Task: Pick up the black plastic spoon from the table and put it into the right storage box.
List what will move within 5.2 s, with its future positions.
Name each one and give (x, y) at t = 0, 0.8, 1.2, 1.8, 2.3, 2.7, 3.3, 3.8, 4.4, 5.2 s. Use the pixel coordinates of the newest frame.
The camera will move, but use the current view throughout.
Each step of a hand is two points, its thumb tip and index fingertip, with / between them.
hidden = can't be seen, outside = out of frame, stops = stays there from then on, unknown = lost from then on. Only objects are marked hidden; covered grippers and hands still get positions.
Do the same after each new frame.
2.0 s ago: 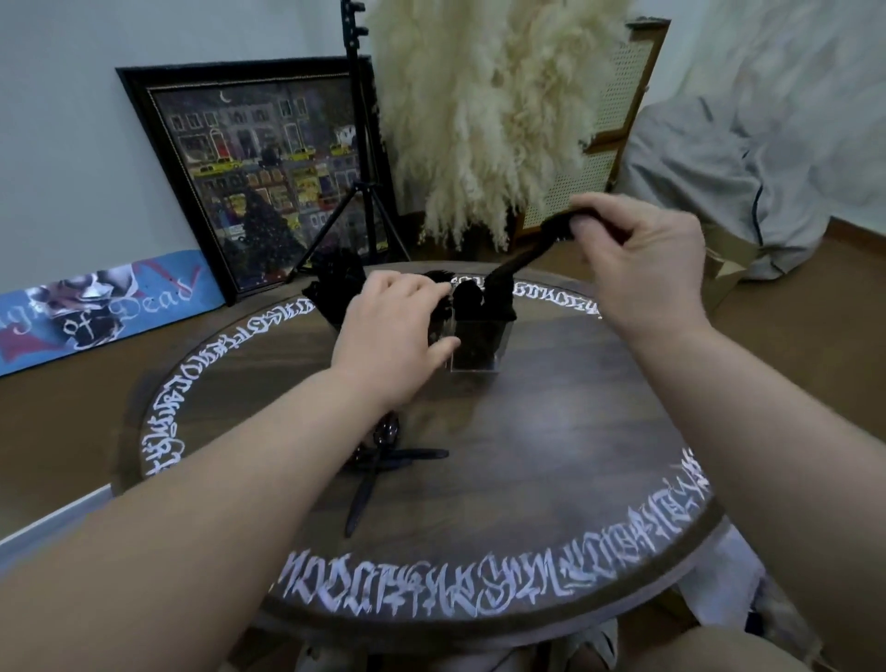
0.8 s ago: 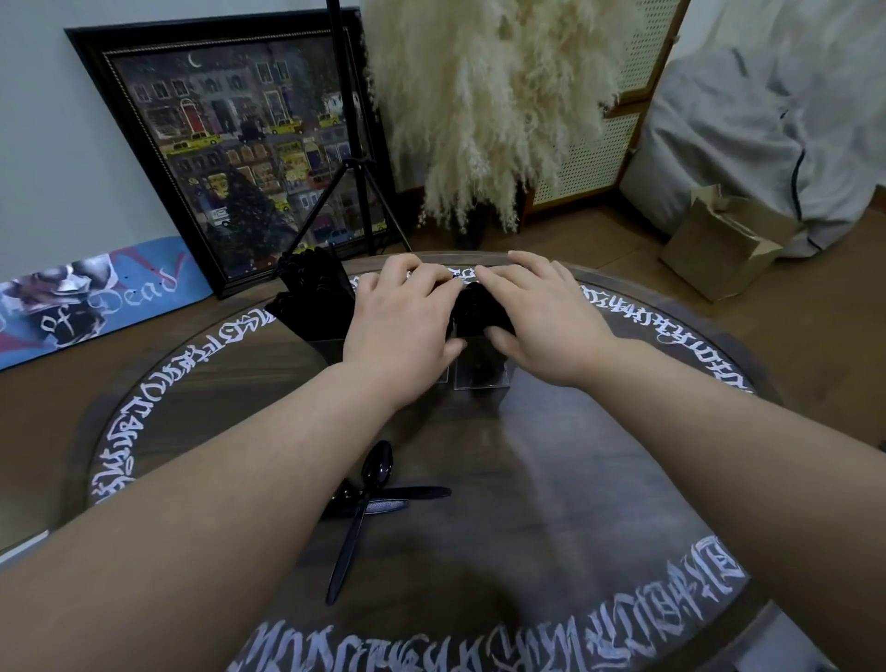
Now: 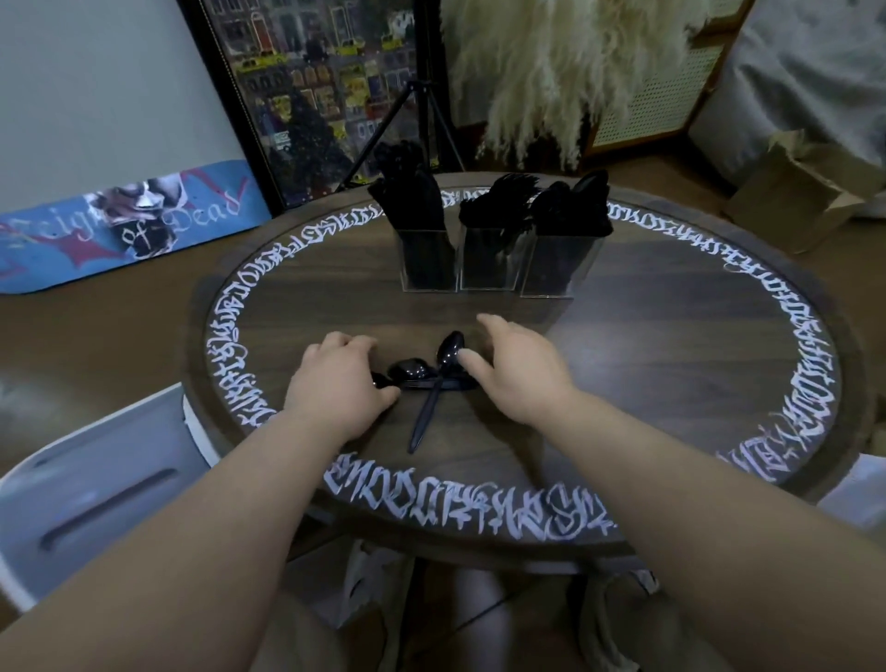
black plastic spoon: (435, 389) (468, 319) (436, 338) (543, 304) (540, 314) (547, 307) (496, 321) (549, 296) (613, 125) (563, 204)
black plastic spoon: (438, 373) (438, 373) (447, 352) (531, 366) (489, 365) (490, 334) (489, 332) (546, 298) (607, 131) (559, 207)
black plastic spoon: (421, 384) (421, 384) (423, 398) (441, 349) (485, 369) (489, 335) (488, 334) (542, 301) (596, 143) (553, 214)
left hand: (399, 385)/(371, 335) (369, 361)/(371, 368) (390, 399)/(382, 393) (419, 311)/(439, 316) (479, 322)/(516, 321) (486, 330)/(502, 353) (482, 318)/(501, 340) (532, 309)/(523, 276) (561, 235)/(556, 158) (544, 234)/(547, 172)
right hand: (459, 347)/(481, 309) (454, 323)/(467, 315) (435, 340)/(449, 343) (528, 318)/(530, 323) (494, 320)/(507, 311) (510, 288)/(523, 307) (507, 315)/(515, 307) (573, 280)/(562, 272) (648, 69)/(628, 68) (568, 247)/(562, 164)

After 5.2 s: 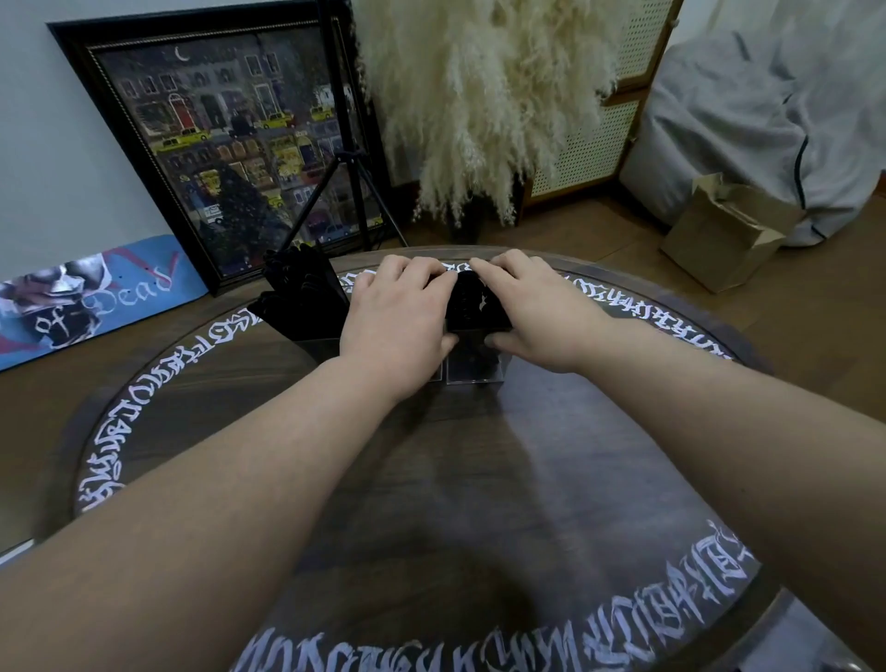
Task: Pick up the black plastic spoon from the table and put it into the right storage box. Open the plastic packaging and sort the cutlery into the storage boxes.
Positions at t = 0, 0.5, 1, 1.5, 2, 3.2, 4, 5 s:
white and clear plastic bag: (789, 640) (789, 640) (789, 640) outside (829, 638) (830, 642) (823, 646) outside
bunch of wrapped black cutlery: hidden hidden hidden hidden (800, 619) (814, 622) (788, 615) (809, 572)
left hand: (458, 331)/(454, 267) (462, 332)/(459, 253) (712, 506)/(724, 403) outside (786, 659)/(756, 563) (822, 648)/(816, 624) (787, 642)/(767, 613) (788, 606)/(784, 505)
right hand: (487, 340)/(471, 255) (470, 359)/(470, 240) (781, 558)/(795, 451) outside (821, 620)/(828, 599) (803, 657)/(814, 611) (844, 661)/(839, 613) outside

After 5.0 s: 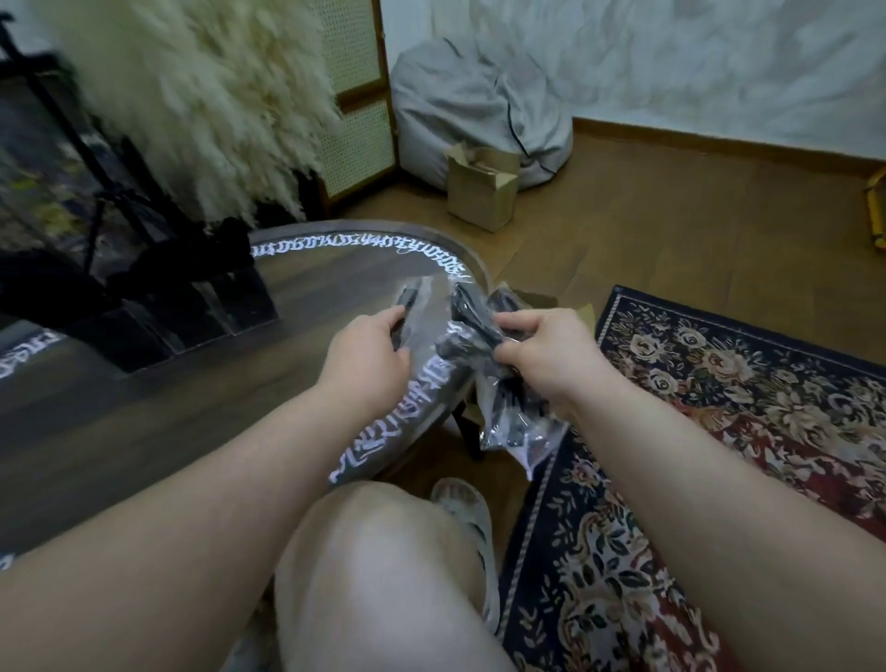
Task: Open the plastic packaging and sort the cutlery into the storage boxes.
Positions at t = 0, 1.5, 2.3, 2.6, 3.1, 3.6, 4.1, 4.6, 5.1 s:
white and clear plastic bag: (523, 423) (523, 423) (536, 395) (521, 387) (537, 408) (533, 346) stops
bunch of wrapped black cutlery: (464, 339) (332, 366) (319, 371) stops
wrapped black cutlery packet: hidden hidden hidden (513, 406) (549, 378) (451, 319) (310, 384) (342, 401) hidden
clear cutlery packet wrapper: hidden hidden (289, 343) (289, 343) (289, 343) (289, 343) (289, 343) (287, 341) (265, 326)
left hand: (407, 340)/(403, 292) (426, 370)/(420, 333) (509, 390)/(528, 361) (497, 422)/(499, 381) (528, 393)/(535, 347) (421, 334)/(433, 312) (248, 405)/(230, 362) (257, 374)/(262, 349) (202, 385)/(225, 372)
right hand: (501, 344)/(491, 312) (433, 391)/(425, 341) (562, 401)/(557, 386) (522, 428)/(520, 409) (565, 376)/(558, 363) (485, 302)/(468, 278) (297, 325)/(311, 278) (301, 346)/(288, 330) (257, 346)/(264, 302)

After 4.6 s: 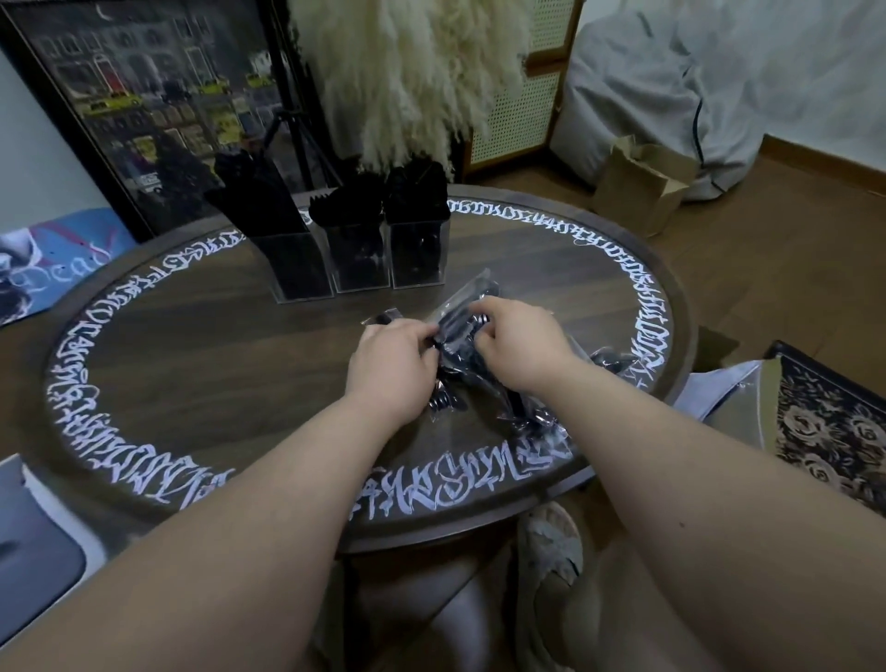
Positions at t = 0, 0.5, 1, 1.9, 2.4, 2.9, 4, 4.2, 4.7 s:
clear cutlery packet wrapper: (457, 312) (446, 291) (342, 343) (296, 353) (297, 350) (316, 345) (309, 363) (306, 363) (304, 341)
left hand: (431, 341)/(436, 315) (385, 341)/(410, 333) (338, 338)/(339, 301) (295, 354)/(293, 358) (293, 351)/(292, 348) (308, 352)/(311, 347) (301, 353)/(311, 354) (305, 352)/(291, 347) (231, 352)/(247, 340)
right hand: (484, 325)/(467, 301) (446, 313)/(461, 265) (363, 352)/(350, 336) (329, 349)/(329, 350) (338, 323)/(335, 326) (376, 315)/(370, 314) (340, 332)/(322, 338) (339, 334)/(326, 332) (376, 311)/(367, 303)

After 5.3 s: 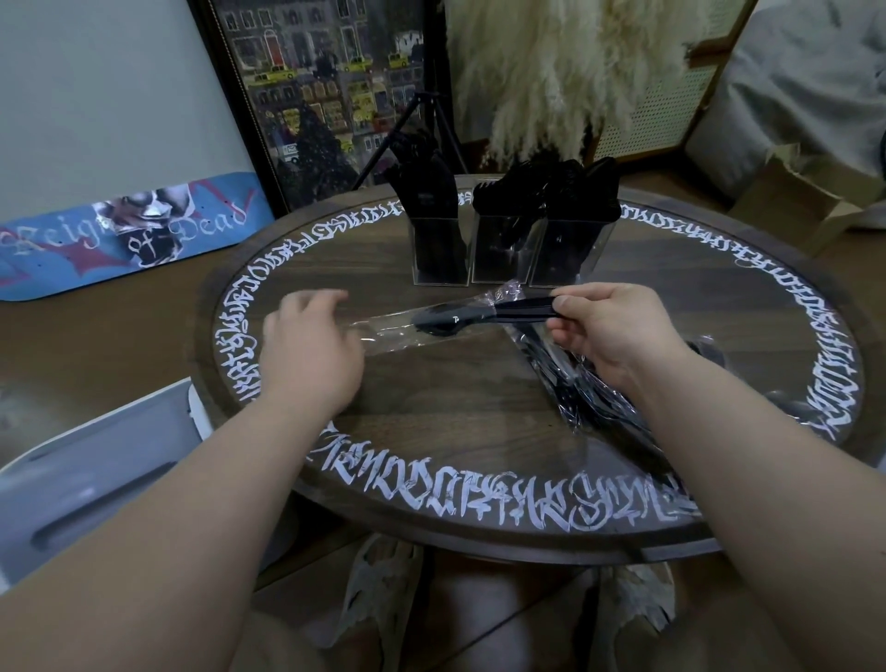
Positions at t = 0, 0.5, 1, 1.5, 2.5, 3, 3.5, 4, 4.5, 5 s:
clear cutlery packet wrapper: (429, 323) (374, 348) (380, 341) stops
black plastic knife: (491, 313) (532, 306) (457, 318) (480, 354) (443, 159) (460, 207) (455, 209) stops
black plastic fork: (491, 313) (536, 306) (476, 316) (493, 346) (542, 183) (549, 185) (520, 210) (505, 62) (505, 171) hidden
black plastic spoon: (491, 313) (536, 306) (476, 312) (493, 346) (546, 183) (552, 185) (550, 213) (647, 21) (585, 147) hidden
left hand: (352, 327)/(346, 294) (419, 368)/(407, 342) (451, 282)/(448, 297) (507, 299)/(507, 296) (464, 60)/(478, 48) (465, 127)/(454, 113) (533, 137)/(557, 110) (496, 3)/outside (495, 156)/(493, 156) (474, 222)/(479, 195)
right hand: (554, 303)/(548, 299) (602, 305)/(595, 302) (522, 351)/(522, 341) (504, 298)/(508, 267) (576, 114)/(573, 103) (580, 127)/(573, 113) (552, 148)/(541, 121) outside (609, 107)/(601, 106) (614, 202)/(640, 151)

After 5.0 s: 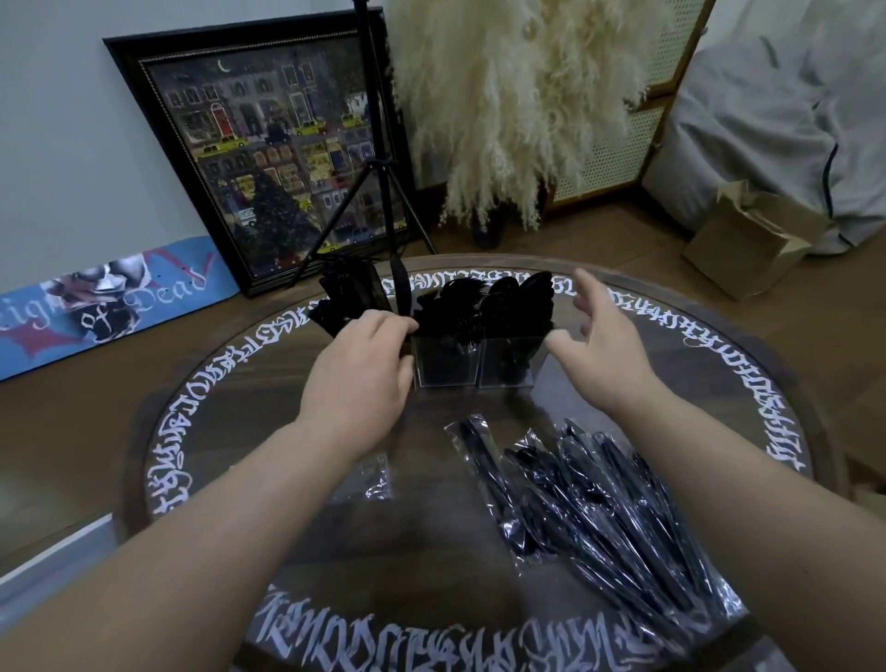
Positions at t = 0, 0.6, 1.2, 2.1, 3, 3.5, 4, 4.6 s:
clear three-compartment cutlery box: (447, 355) (447, 365) (445, 403) stops
wrapped black cutlery packet: (494, 485) (494, 485) (494, 485) (484, 486) (381, 481) (450, 549) (446, 529) (448, 524)
left hand: (407, 356)/(410, 326) (410, 345)/(414, 330) (403, 388)/(410, 357) (463, 485)/(467, 461) (399, 527)/(399, 522) (434, 573)/(440, 540) (427, 561)/(427, 549) (443, 563)/(445, 549)
right hand: (547, 328)/(572, 267) (503, 360)/(534, 321) (512, 404)/(552, 345) (543, 486)/(550, 431) (450, 538)/(445, 552) (473, 566)/(470, 554) (480, 557)/(482, 563) (467, 533)/(465, 514)

